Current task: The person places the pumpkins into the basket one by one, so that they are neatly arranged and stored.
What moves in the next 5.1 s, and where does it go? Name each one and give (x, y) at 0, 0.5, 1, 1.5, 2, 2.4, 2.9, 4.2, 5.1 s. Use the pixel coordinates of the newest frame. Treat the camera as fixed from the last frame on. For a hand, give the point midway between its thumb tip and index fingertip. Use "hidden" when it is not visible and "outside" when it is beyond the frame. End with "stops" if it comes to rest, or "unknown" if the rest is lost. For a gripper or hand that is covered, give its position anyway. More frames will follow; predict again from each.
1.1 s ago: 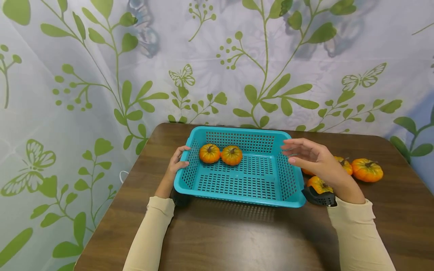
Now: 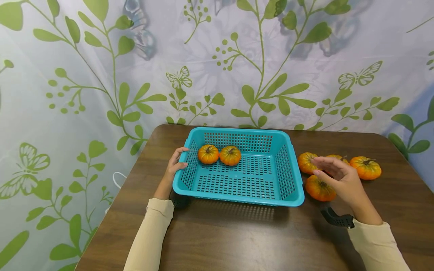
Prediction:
small orange pumpkin: (319, 187) (319, 187) (319, 187) (320, 188) (322, 186) (327, 183) (326, 178) (301, 165) (279, 160)
right hand: (319, 166) (327, 174) (331, 183) (327, 188) (329, 188) (332, 183) (333, 179) (307, 165) (284, 159)

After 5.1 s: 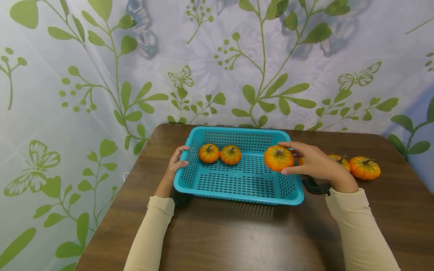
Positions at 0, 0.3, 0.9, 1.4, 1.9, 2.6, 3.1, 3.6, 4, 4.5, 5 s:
small orange pumpkin: (279, 159) (274, 156) (262, 153) (255, 153) (253, 155) stops
right hand: (284, 158) (278, 156) (267, 152) (260, 152) (259, 154) (259, 156) (258, 156) (258, 152) (260, 150) (266, 149) (277, 152)

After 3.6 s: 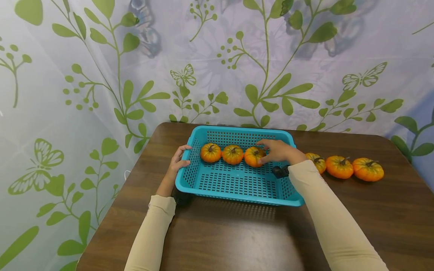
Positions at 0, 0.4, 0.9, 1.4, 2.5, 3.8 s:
right hand: (261, 152) (263, 151) (269, 149) (280, 152) (325, 152) (389, 165)

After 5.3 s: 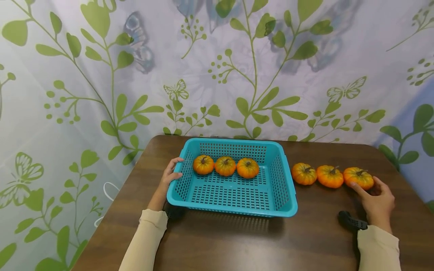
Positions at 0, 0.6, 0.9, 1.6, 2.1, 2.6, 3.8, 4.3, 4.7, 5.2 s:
small orange pumpkin: (358, 178) (366, 175) (367, 172) (364, 156) (349, 153) (330, 154) (294, 161) (285, 165) (277, 166) (266, 168)
right hand: (370, 179) (377, 178) (378, 174) (377, 159) (363, 155) (343, 156) (307, 162) (296, 165) (288, 166) (276, 167)

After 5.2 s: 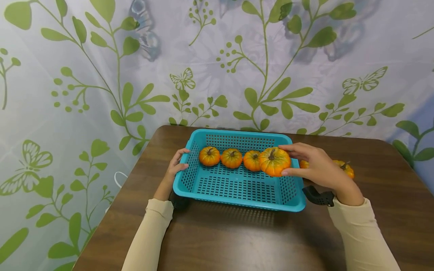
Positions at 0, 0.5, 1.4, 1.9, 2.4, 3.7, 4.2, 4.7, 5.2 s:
small orange pumpkin: (275, 162) (258, 164) (234, 166) (226, 170) (222, 174) (205, 176) stops
right hand: (285, 161) (268, 162) (241, 163) (232, 166) (226, 170) (213, 172) (217, 169) (222, 168) (232, 164)

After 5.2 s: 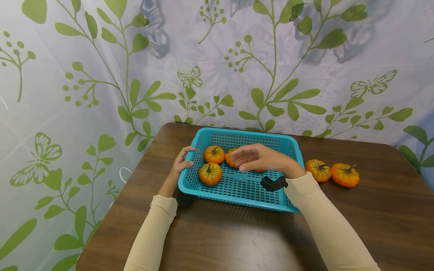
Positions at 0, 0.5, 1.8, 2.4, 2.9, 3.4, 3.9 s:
right hand: (238, 163) (255, 153) (327, 150) (357, 154) (371, 164) (365, 170) (358, 173)

